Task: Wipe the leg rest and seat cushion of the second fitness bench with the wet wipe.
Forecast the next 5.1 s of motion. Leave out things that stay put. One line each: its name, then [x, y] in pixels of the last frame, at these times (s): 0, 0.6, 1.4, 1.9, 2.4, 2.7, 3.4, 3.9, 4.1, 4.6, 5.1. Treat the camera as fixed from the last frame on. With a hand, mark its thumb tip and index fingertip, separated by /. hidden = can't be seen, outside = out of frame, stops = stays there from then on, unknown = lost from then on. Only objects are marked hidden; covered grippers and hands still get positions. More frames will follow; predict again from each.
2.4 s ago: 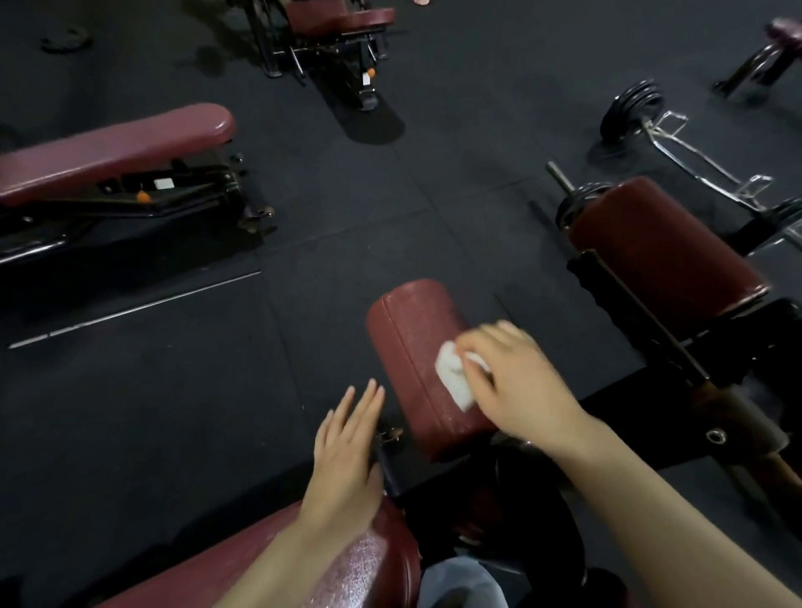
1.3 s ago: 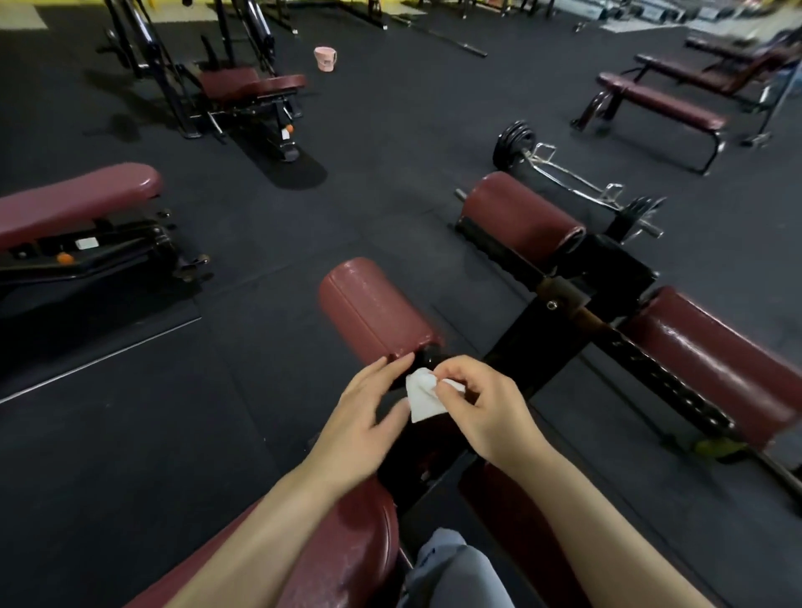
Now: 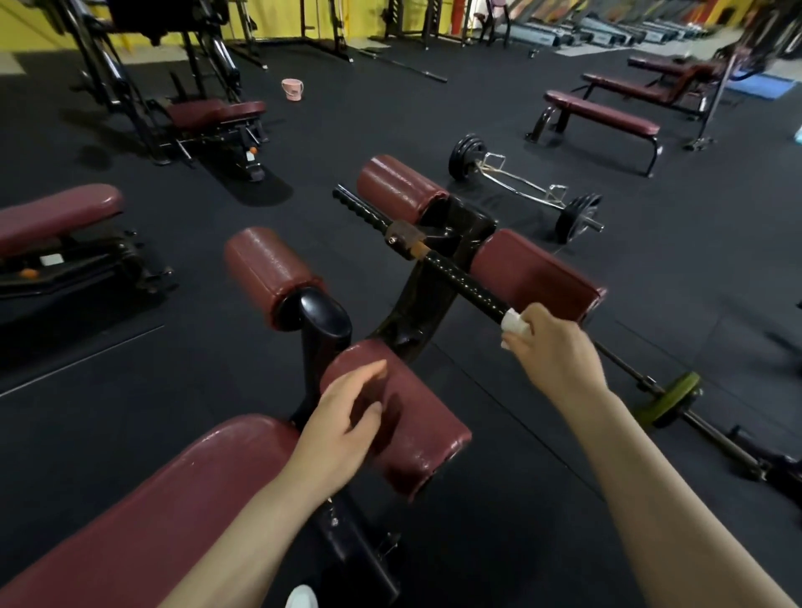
white wet wipe: [514, 326] [377, 219] [254, 207] [166, 366] [129, 533] [24, 577] [84, 556] [235, 412] [233, 432] [240, 432] [154, 478]
left hand: [376, 404]/[387, 363] [259, 347]/[269, 310] [182, 353]/[191, 320] [149, 374]/[161, 357] [89, 524]/[105, 542] outside outside/[36, 592] [91, 599]/[95, 566] [104, 600]/[110, 571] [101, 596]/[113, 561] [69, 602]/[80, 566]
right hand: [506, 333]/[524, 329] [382, 212]/[395, 206] [246, 200]/[264, 200] [192, 345]/[180, 360] [138, 549]/[136, 528] [76, 563]/[67, 569] [89, 565]/[82, 560] [248, 422]/[241, 401] [228, 447]/[243, 423] [247, 426]/[252, 420] [157, 486]/[159, 493]

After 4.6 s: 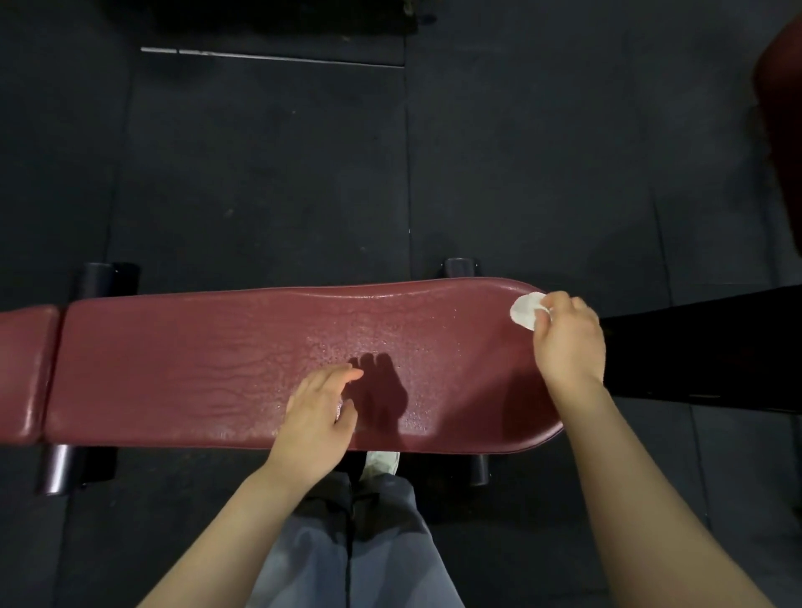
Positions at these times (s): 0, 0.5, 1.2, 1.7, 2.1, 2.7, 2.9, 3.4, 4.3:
white wet wipe: [529, 311] [415, 296] [478, 288] [381, 334] [462, 334] [447, 338] [370, 376] [382, 389] [420, 400]
left hand: [345, 399]/[361, 368] [317, 381]/[332, 349] [312, 377]/[314, 336] [312, 397]/[321, 348] [334, 410]/[336, 362] [316, 412]/[322, 362] [310, 407]/[313, 357] [331, 425]/[343, 390] [293, 464]/[305, 410]
right hand: [546, 313]/[550, 307] [419, 311]/[410, 313] [480, 317]/[469, 308] [381, 357]/[368, 353] [452, 367]/[445, 356] [449, 383]/[440, 374] [392, 398]/[373, 393] [401, 424]/[388, 408] [447, 446]/[434, 440]

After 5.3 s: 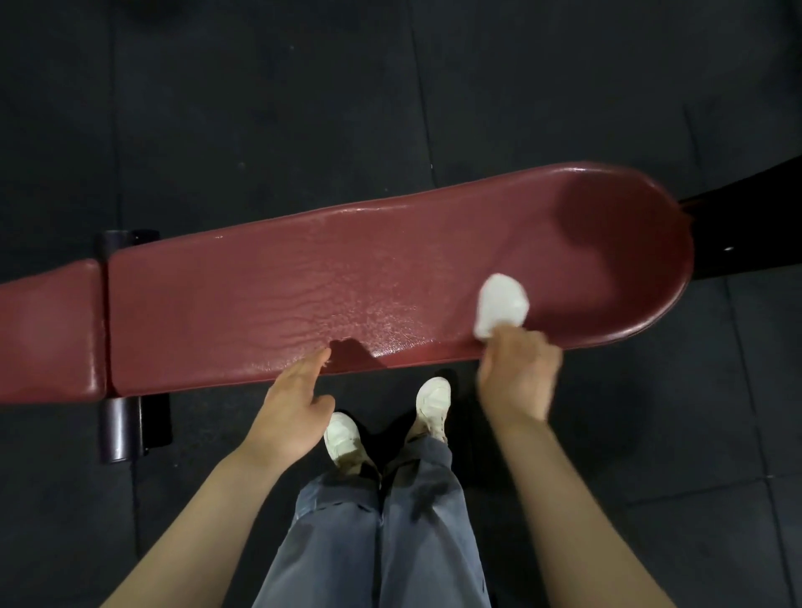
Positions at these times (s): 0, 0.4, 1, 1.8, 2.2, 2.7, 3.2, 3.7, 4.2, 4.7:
white wet wipe: [501, 306] [561, 242] [578, 149] [430, 372] [416, 307] [459, 279] [506, 317] [541, 345] [531, 226] [529, 243]
left hand: [322, 394]/[326, 342] [309, 388]/[311, 336] [340, 356]/[336, 307] [332, 355]/[320, 312] [343, 339]/[332, 291] [377, 324]/[369, 274] [413, 327]/[412, 276] [431, 324]/[426, 270] [430, 319]/[425, 274] [432, 325]/[425, 277]
right hand: [501, 355]/[495, 353] [563, 286]/[562, 289] [581, 189]/[580, 189] [476, 362]/[471, 368] [476, 311]/[467, 320] [521, 291]/[506, 301] [578, 335]/[566, 340] [612, 373]/[596, 363] [584, 245]/[570, 240] [555, 249]/[558, 245]

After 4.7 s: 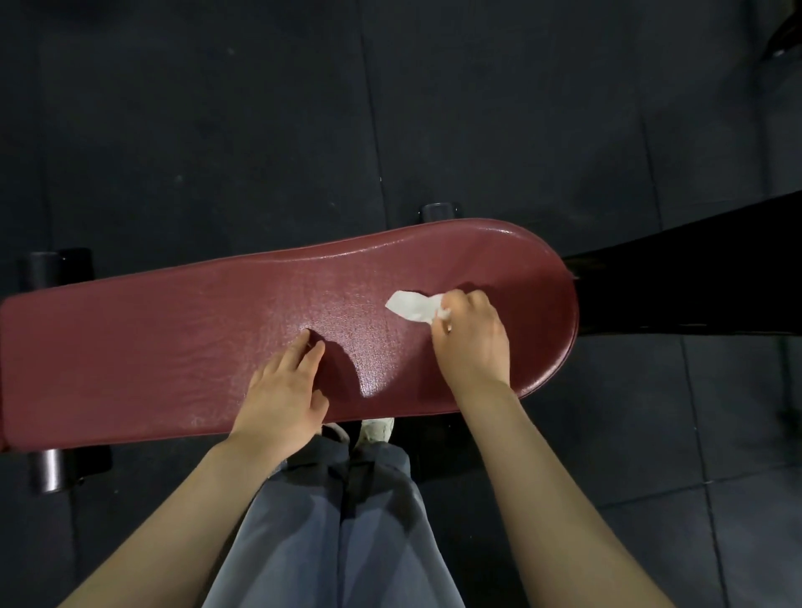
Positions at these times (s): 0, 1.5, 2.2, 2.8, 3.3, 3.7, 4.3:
white wet wipe: [417, 307] [534, 318] [543, 347] [484, 385] [355, 387] [186, 450] outside
left hand: [319, 390]/[318, 337] [316, 390]/[316, 344] [322, 391]/[318, 340] [329, 392]/[321, 339] [334, 390]/[355, 386] [167, 448]/[186, 467] outside
right hand: [441, 315]/[447, 309] [563, 334]/[560, 317] [567, 375]/[562, 363] [508, 410]/[502, 403] [374, 380]/[361, 391] [187, 471]/[194, 467] [29, 510]/[28, 507]

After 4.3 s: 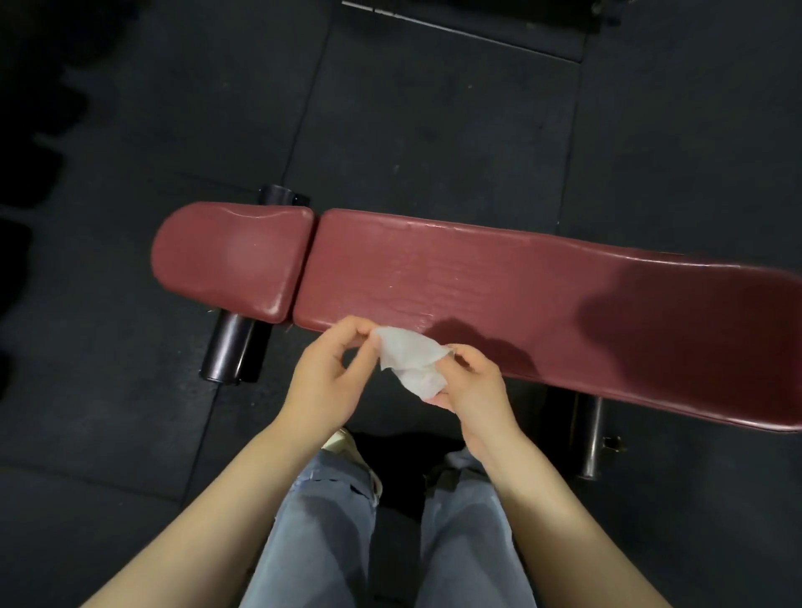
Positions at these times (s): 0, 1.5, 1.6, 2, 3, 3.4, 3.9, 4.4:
white wet wipe: [412, 359] [472, 254] [469, 255] [382, 223] [452, 231] [313, 234] [344, 245] [454, 281]
left hand: [378, 335]/[387, 348] [308, 285]/[321, 275] [304, 278]/[317, 269] [288, 260]/[301, 250] [284, 288]/[295, 269] [277, 291]/[292, 270] [280, 292]/[289, 263] [284, 305]/[291, 266]
right hand: [437, 357]/[429, 355] [477, 264]/[478, 261] [481, 269]/[480, 256] [388, 230]/[387, 234] [457, 234]/[456, 243] [317, 251]/[308, 250] [361, 260]/[366, 247] [458, 298]/[462, 296]

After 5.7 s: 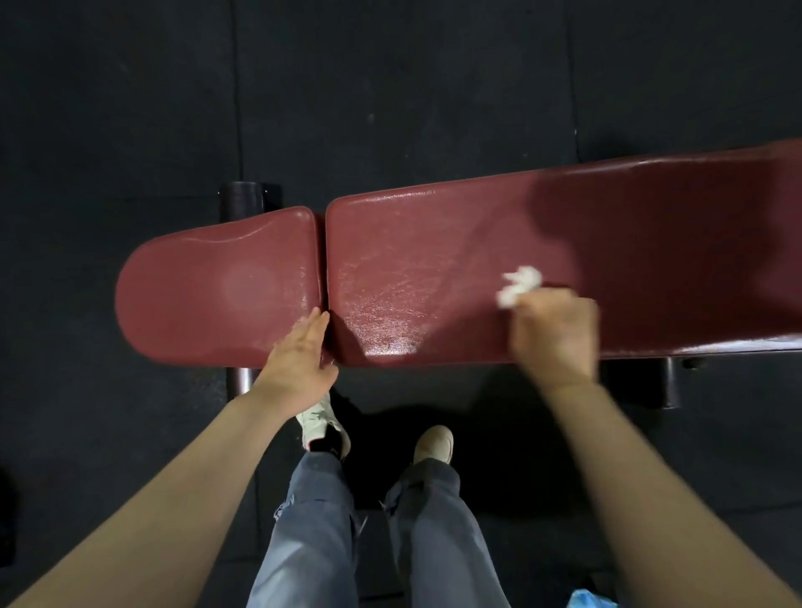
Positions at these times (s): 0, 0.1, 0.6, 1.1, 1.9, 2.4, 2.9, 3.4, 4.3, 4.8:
white wet wipe: [518, 286] [654, 292] [434, 324] [353, 342] [339, 368] [330, 264] [344, 264] [368, 266] [425, 266] [448, 227]
left hand: [327, 365]/[323, 307] [330, 367]/[325, 308] [319, 381]/[325, 324] [318, 398]/[322, 346] [303, 344]/[301, 325] [276, 349]/[285, 317] [302, 348]/[314, 316] [335, 354]/[328, 317] [353, 349]/[342, 303] [375, 352]/[374, 298]
right hand: [532, 315]/[527, 324] [654, 324]/[649, 336] [453, 357]/[445, 357] [370, 371]/[366, 371] [364, 382]/[359, 384] [342, 262]/[328, 259] [378, 257]/[374, 265] [403, 246]/[403, 262] [436, 253]/[449, 257] [497, 230]/[489, 235]

